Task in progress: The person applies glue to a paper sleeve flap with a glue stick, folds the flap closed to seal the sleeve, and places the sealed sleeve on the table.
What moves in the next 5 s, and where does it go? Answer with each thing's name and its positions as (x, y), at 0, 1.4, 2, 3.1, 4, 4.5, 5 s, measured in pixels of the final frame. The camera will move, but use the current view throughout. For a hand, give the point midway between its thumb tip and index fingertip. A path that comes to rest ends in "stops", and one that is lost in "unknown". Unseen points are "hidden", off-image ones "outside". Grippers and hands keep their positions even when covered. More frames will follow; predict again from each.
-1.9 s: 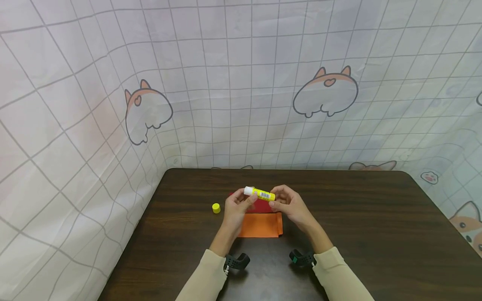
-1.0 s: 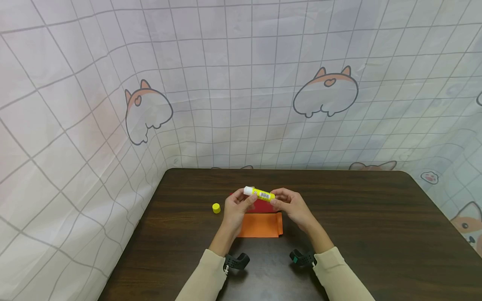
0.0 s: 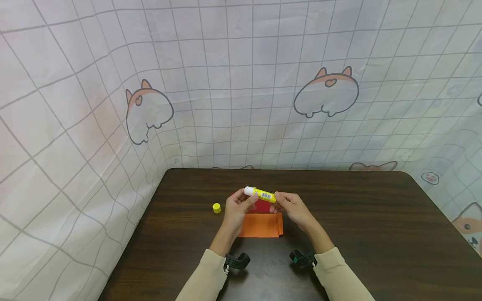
yellow glue stick: (261, 194) (259, 194) (259, 194) (262, 196) (269, 198) (276, 202) (281, 206)
left hand: (255, 190) (254, 189) (254, 189) (257, 192) (265, 199) (261, 205) (263, 221)

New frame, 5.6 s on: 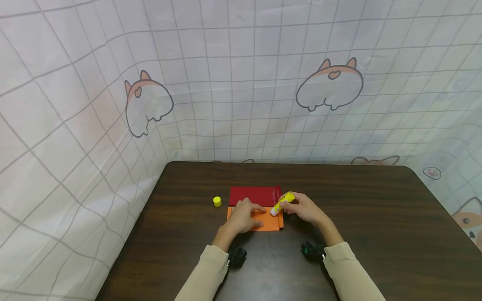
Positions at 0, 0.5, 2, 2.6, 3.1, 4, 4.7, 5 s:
yellow glue stick: (282, 204) (282, 211) (282, 203) (281, 206) (282, 212) (282, 214) (283, 204) (283, 203)
right hand: (278, 201) (278, 208) (277, 202) (277, 205) (277, 209) (278, 212) (278, 204) (279, 202)

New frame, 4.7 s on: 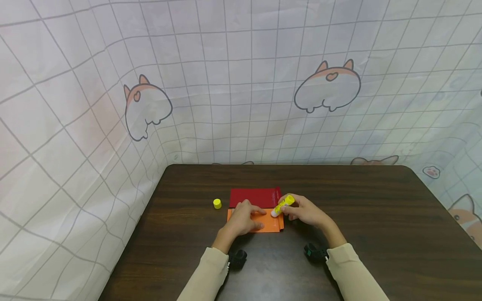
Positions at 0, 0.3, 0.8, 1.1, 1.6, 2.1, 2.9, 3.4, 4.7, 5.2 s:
yellow glue stick: (282, 206) (282, 205) (282, 204) (283, 205) (283, 211) (282, 215) (286, 209) (294, 199) (302, 196) (302, 196)
left hand: (264, 217) (264, 217) (264, 218) (264, 218) (264, 218) (264, 218) (264, 218) (264, 218) (279, 215) (277, 214)
right hand: (277, 205) (278, 203) (278, 203) (278, 204) (279, 208) (278, 212) (282, 206) (289, 196) (299, 191) (299, 191)

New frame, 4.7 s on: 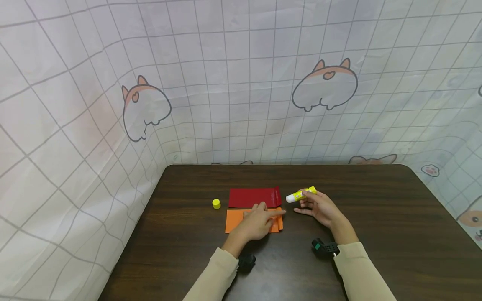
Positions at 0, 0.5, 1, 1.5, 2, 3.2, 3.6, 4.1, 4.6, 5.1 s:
left hand: (278, 214) (276, 213) (273, 216) (272, 220) (272, 223) (273, 220) (273, 220) (274, 216) (274, 216) (268, 209)

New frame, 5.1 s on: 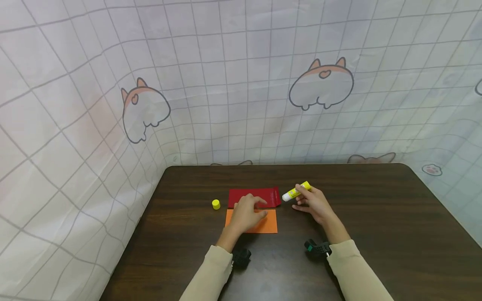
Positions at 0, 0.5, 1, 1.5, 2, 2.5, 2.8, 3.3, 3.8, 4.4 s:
yellow glue stick: (296, 191) (285, 183) (279, 183) (279, 184) (278, 186) (278, 189) (278, 192) (278, 194) (278, 192) (279, 187)
left hand: (266, 206) (264, 197) stops
right hand: (293, 185) (282, 178) (275, 179) (274, 181) (274, 183) (274, 185) (273, 187) (274, 189) (273, 187) (274, 185)

